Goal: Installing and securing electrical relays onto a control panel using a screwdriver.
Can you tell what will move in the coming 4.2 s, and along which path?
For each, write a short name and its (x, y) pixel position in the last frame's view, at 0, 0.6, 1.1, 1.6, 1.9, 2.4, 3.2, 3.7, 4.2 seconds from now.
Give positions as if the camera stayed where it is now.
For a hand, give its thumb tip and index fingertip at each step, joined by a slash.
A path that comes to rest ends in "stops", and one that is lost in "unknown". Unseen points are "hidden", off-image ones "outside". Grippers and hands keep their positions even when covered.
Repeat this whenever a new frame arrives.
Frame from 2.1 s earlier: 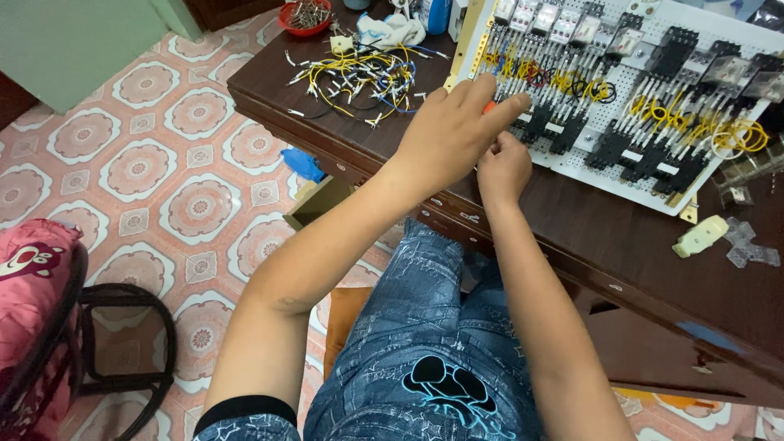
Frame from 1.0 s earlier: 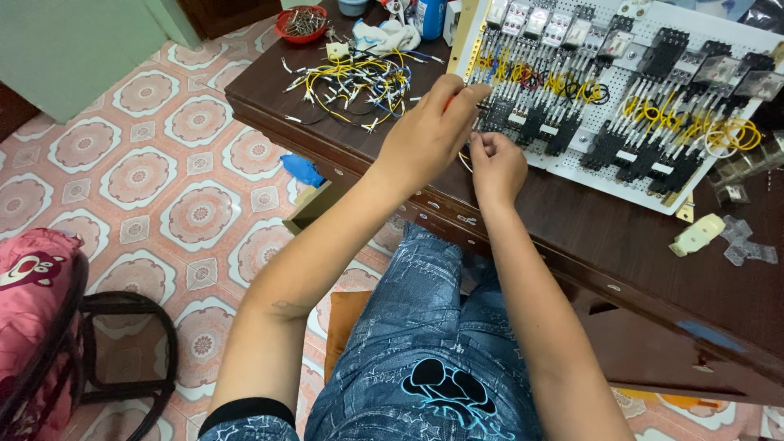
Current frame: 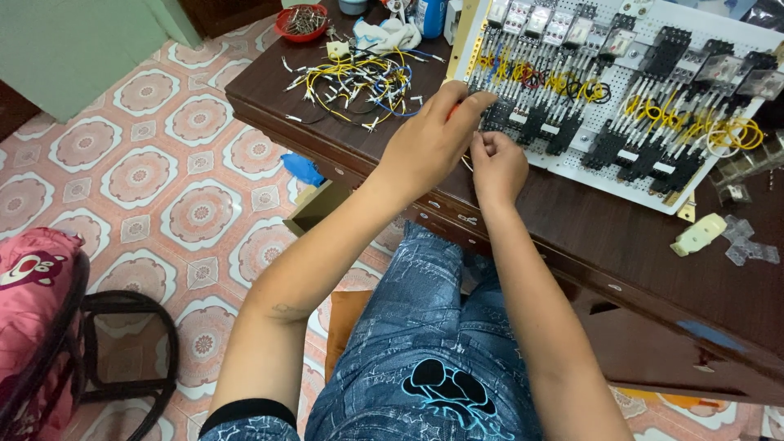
left hand: (472, 130)/(488, 98) (470, 133)/(492, 106) (475, 119)/(481, 97) (481, 118)/(480, 104) (476, 124)/(482, 113) (474, 128)/(479, 120) (471, 120)/(473, 106) (486, 128)/(515, 100) (500, 133)/(515, 122)
right hand: (477, 135)/(471, 149) (477, 137)/(472, 148) (476, 134)/(471, 147) (477, 138)/(473, 146) (476, 139)/(474, 143) (475, 142)/(475, 143) (473, 141)/(475, 144) (486, 144)/(489, 160) (485, 145)/(485, 158)

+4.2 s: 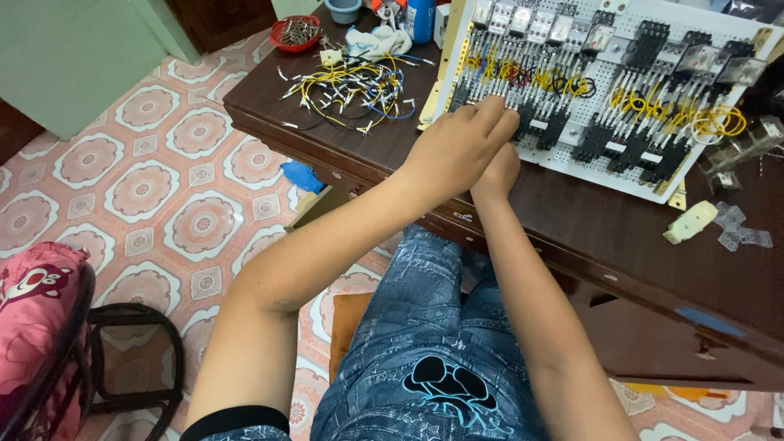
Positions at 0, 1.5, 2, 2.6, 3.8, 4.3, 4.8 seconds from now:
left hand: (491, 130)/(505, 119) (487, 115)/(472, 104) (467, 118)/(460, 95) (476, 129)/(474, 109) (457, 116)/(451, 101) (457, 118)/(450, 102) (465, 134)/(467, 121)
right hand: (479, 144)/(480, 157) (469, 142)/(470, 146) (466, 140)/(468, 140) (466, 138)/(467, 142) (463, 141)/(463, 146) (466, 143)/(468, 141) (458, 145)/(462, 144)

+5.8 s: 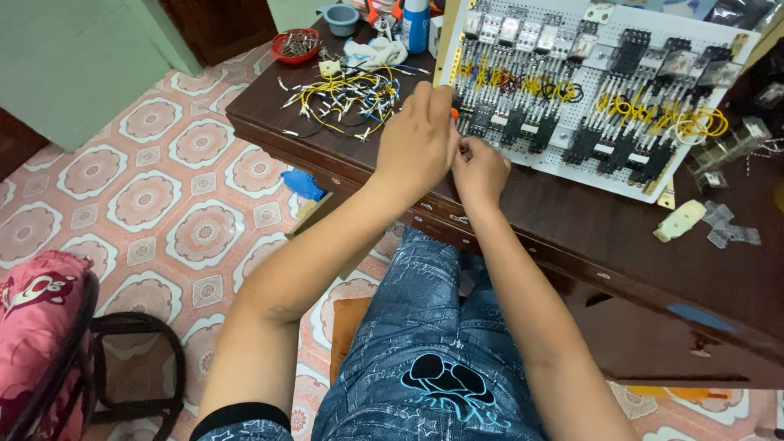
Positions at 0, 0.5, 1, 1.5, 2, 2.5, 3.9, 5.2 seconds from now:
blue and orange screwdriver: (453, 113) (453, 116) (454, 120) (454, 124) (395, 103) (404, 113) (417, 143) (440, 138)
left hand: (453, 123)/(451, 100) (461, 127)/(474, 92) (468, 128)/(475, 90) (459, 131)/(450, 116) (395, 115)/(392, 100) (410, 124)/(406, 108) (419, 158)/(405, 145) (445, 150)/(437, 134)
right hand: (458, 146)/(454, 153) (462, 152)/(458, 161) (460, 151)/(458, 155) (452, 149)/(455, 152) (452, 154)/(456, 156) (439, 150)/(442, 148) (454, 157)/(459, 135) (454, 157)/(456, 136)

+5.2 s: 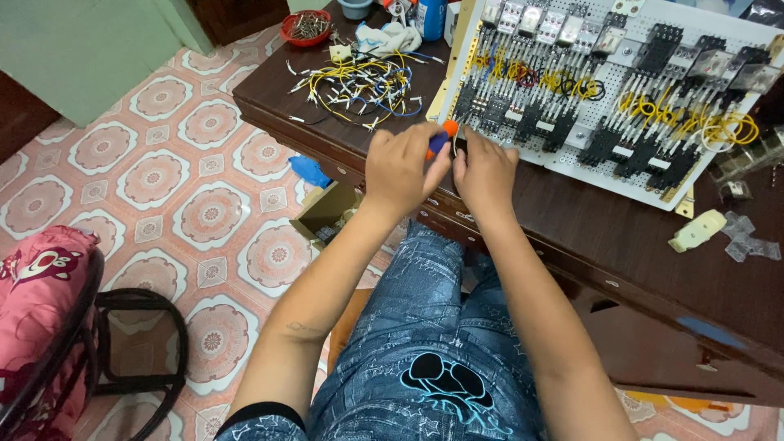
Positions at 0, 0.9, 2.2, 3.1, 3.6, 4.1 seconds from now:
blue and orange screwdriver: (446, 132) (463, 107) (452, 107) (417, 112) stops
white jumper wire: (456, 148) hidden hidden (481, 170) stops
left hand: (450, 146)/(442, 128) (473, 105)/(465, 60) (468, 112)/(457, 56) (419, 128)/(414, 105) (415, 135)/(406, 111) (420, 127)/(414, 109)
right hand: (460, 152)/(464, 130) (463, 151)/(460, 144) (462, 152)/(464, 140) (441, 123)/(445, 120) (395, 102)/(393, 86) (598, 148)/(608, 140)

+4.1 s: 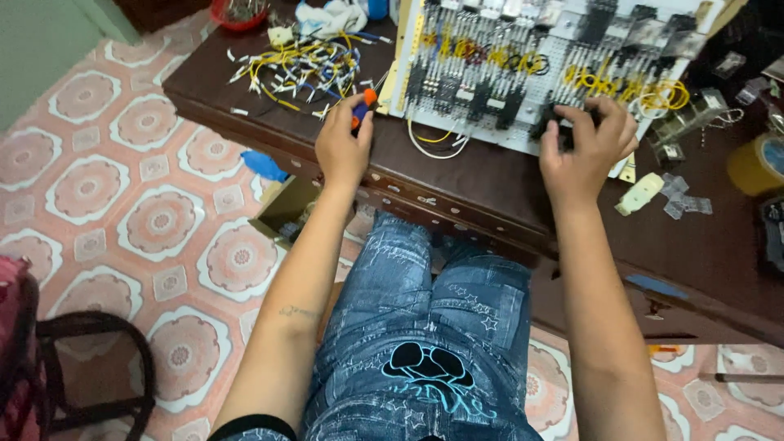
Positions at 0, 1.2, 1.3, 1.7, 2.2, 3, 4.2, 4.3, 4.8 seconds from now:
blue and orange screwdriver: (366, 102) (383, 103) (383, 105) (385, 102) (387, 104) (392, 101) (394, 96) (401, 93) (404, 93)
left hand: (371, 113)/(362, 95) (381, 114)/(359, 88) (381, 115)/(359, 91) (383, 114)/(365, 91) (389, 116)/(374, 96) (394, 110)/(376, 86) (412, 93)/(402, 70) (410, 94)/(404, 71) (413, 95)/(417, 53)
right hand: (546, 122)/(555, 113) (497, 154)/(494, 119) stops

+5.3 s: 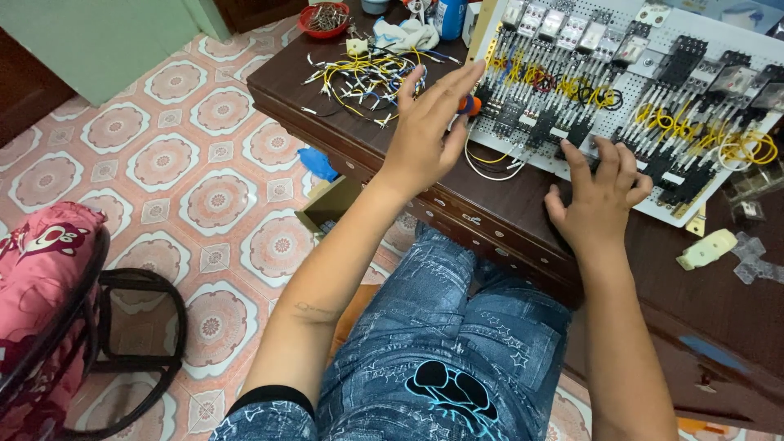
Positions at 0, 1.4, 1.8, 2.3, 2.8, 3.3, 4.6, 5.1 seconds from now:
left hand: (463, 116)/(476, 66) (484, 116)/(480, 66) (471, 117)/(468, 73) (472, 124)/(473, 83) (460, 123)/(474, 91) (458, 125)/(466, 95) (480, 119)/(481, 84) (495, 135)/(500, 106)

